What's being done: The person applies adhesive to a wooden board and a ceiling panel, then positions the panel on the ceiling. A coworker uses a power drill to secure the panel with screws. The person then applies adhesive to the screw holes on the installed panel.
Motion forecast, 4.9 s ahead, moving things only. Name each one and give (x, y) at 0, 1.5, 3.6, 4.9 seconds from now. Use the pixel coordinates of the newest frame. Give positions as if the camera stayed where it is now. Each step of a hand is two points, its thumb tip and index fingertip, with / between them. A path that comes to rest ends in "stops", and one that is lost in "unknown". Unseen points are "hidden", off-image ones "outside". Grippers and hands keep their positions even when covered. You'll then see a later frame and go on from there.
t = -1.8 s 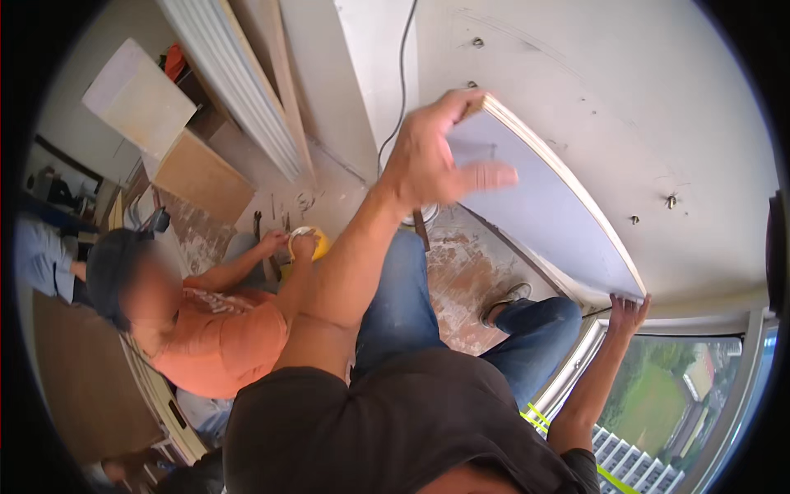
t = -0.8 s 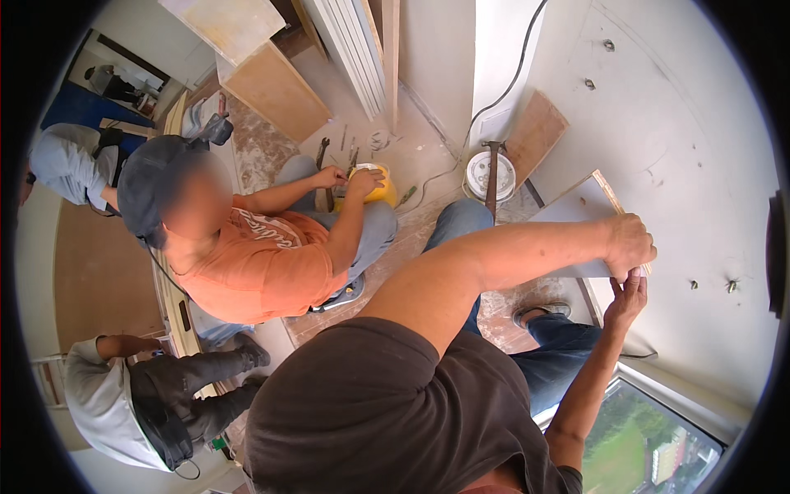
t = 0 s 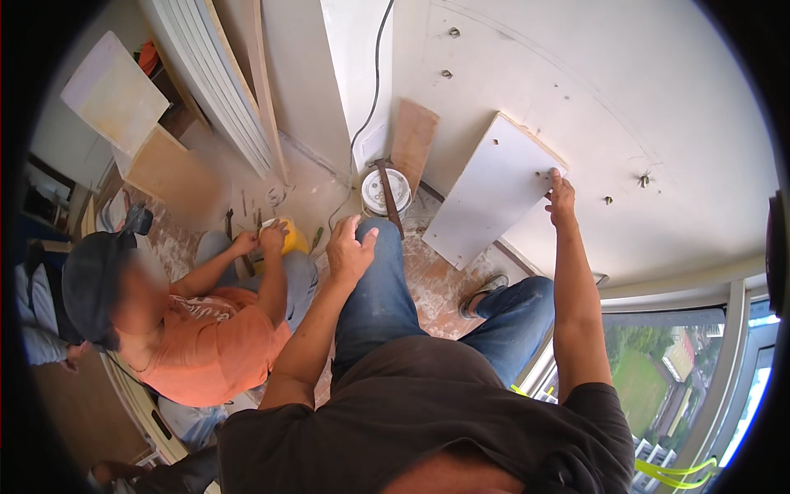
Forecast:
white laminated plywood panel: (494, 188) (607, 264) (606, 281) (606, 281)
left hand: (374, 231)/(359, 217) (328, 219)/(320, 216) (305, 238)/(302, 241) (328, 232)/(323, 230)
right hand: (553, 167)/(548, 178) (663, 283)/(663, 270) (548, 239)/(564, 236) (556, 242)/(570, 238)

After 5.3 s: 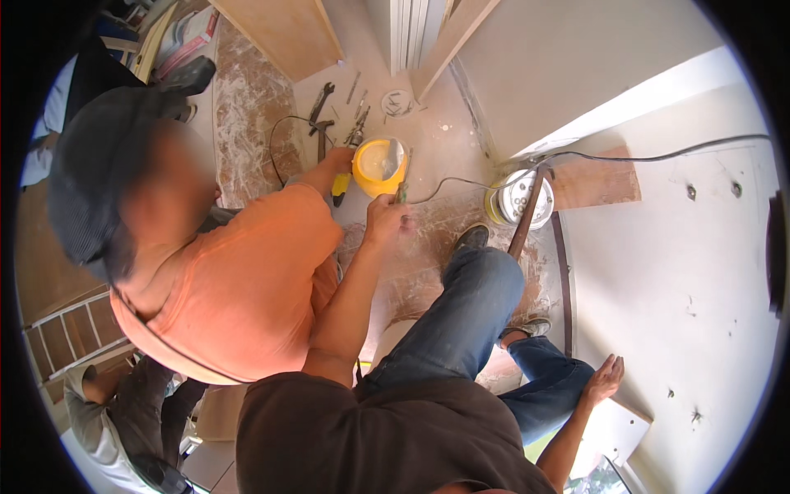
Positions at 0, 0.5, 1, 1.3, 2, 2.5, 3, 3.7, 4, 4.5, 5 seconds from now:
small green utility knife: (402, 189) (357, 200) (361, 177) (363, 182) (359, 180) (364, 222) hidden hidden hidden (221, 181) hidden
left hand: (406, 206)/(401, 202) (361, 204)/(352, 206) (362, 183)/(354, 184) (363, 185)/(364, 198) (352, 190)/(354, 200) (360, 216)/(358, 220) (409, 248)/(398, 238) (377, 298)/(368, 279) (372, 320)/(370, 304) (396, 309)/(382, 291) (481, 321)/(471, 294)

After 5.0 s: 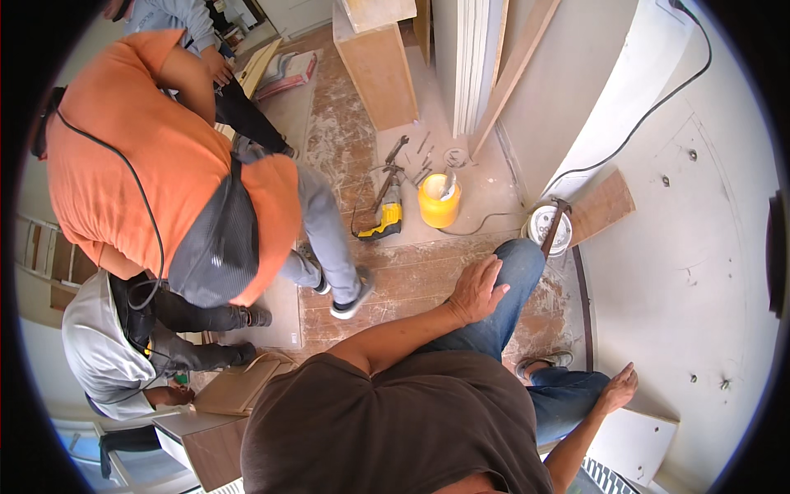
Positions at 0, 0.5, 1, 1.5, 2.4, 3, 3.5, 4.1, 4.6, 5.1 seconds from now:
flat wooden stick: hidden hidden hidden hidden hidden hidden hidden (233, 189) (233, 189) (272, 197)
left hand: (506, 284)/(498, 258) (503, 282)/(496, 256) (505, 283)/(497, 255) (511, 282)/(502, 256) (509, 280)/(499, 254) (508, 279)/(498, 254) (506, 275)/(496, 251) (370, 215)/(357, 212) (281, 234)/(277, 223) (262, 231)/(272, 217)

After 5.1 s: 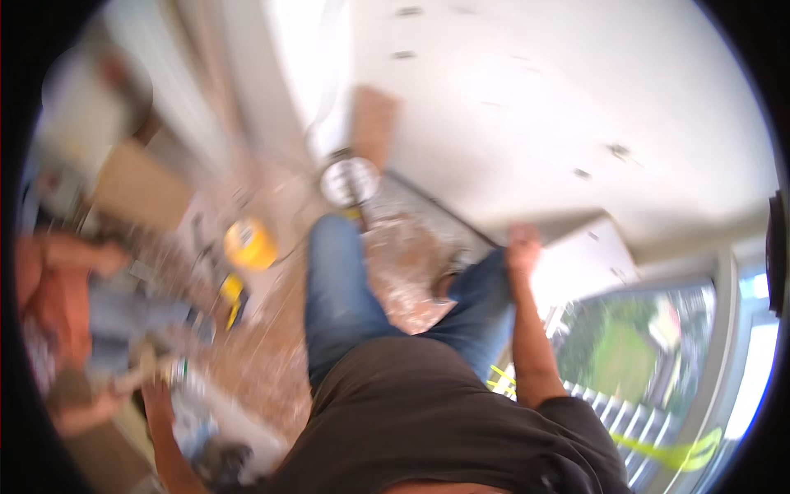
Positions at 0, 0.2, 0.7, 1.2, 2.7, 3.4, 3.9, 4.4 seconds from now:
flat wooden stick: (136, 377) (142, 378) (265, 358) (248, 278) (290, 326) (197, 254) (208, 233) (223, 245)
left hand: (167, 397)/(163, 380) (160, 364)/(154, 349) (255, 317)/(248, 303) (254, 258)/(262, 271) (248, 283)/(254, 284) (232, 240)/(222, 253) (239, 249)/(235, 251) (238, 246)/(238, 253)

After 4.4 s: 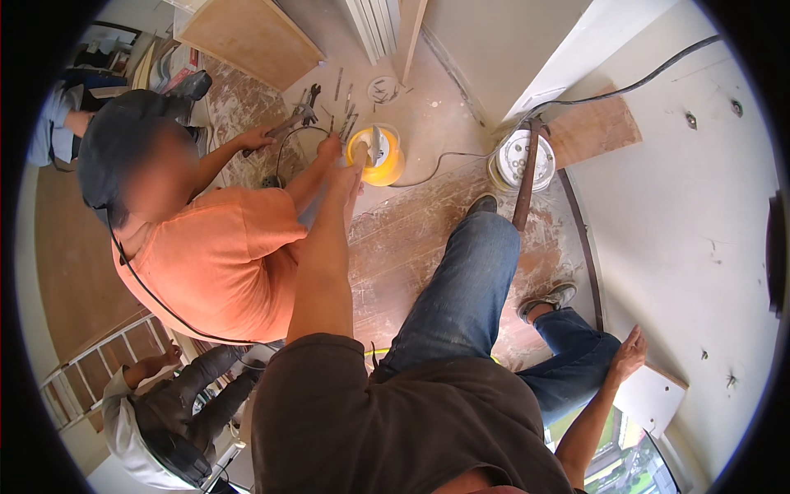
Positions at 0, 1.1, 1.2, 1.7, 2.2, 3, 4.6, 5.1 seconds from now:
flat wooden stick: (354, 183) (375, 183) (401, 158) (655, 227) (663, 174) (667, 159) (689, 162) (698, 202)
left hand: (359, 153)/(354, 157) (371, 180)/(383, 162) (398, 162)/(413, 136) (668, 204)/(668, 203) (673, 137)/(668, 135) (676, 120)/(671, 116) (699, 162)/(694, 154) (692, 214)/(700, 188)
right hand: (638, 326)/(639, 329) (634, 328)/(635, 331) (634, 328)/(633, 333) (633, 344)/(630, 349) stops

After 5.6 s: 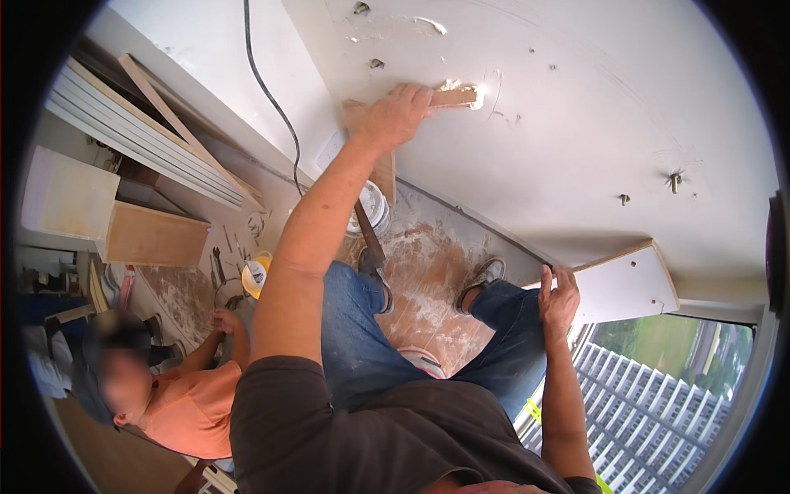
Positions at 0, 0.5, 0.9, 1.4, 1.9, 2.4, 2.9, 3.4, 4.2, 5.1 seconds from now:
white laminated plywood panel: (620, 287) (620, 287) (620, 287) (620, 287) (620, 287) (620, 287) (620, 287) (620, 287) (618, 296) (620, 319)
flat wooden stick: (413, 104) (390, 118) (483, 191) (509, 148) (492, 127) (504, 96) (527, 162) (443, 261) (256, 308) (251, 286)
left hand: (428, 112)/(427, 92) (407, 95)/(390, 76) (451, 151)/(450, 144) (466, 120)/(465, 116) (464, 100)/(457, 100) (511, 87)/(497, 83) (523, 131)/(511, 114) (447, 247)/(454, 220) (257, 313)/(256, 312) (260, 272)/(257, 273)
right hand: (547, 267)/(558, 269) (545, 266)/(555, 268) (548, 266)/(557, 270) (549, 267)/(557, 270) (548, 268)/(557, 270) (546, 266)/(554, 269) (547, 265)/(555, 271) (545, 266)/(553, 269) (668, 271)/(673, 286) (659, 305)/(658, 306)

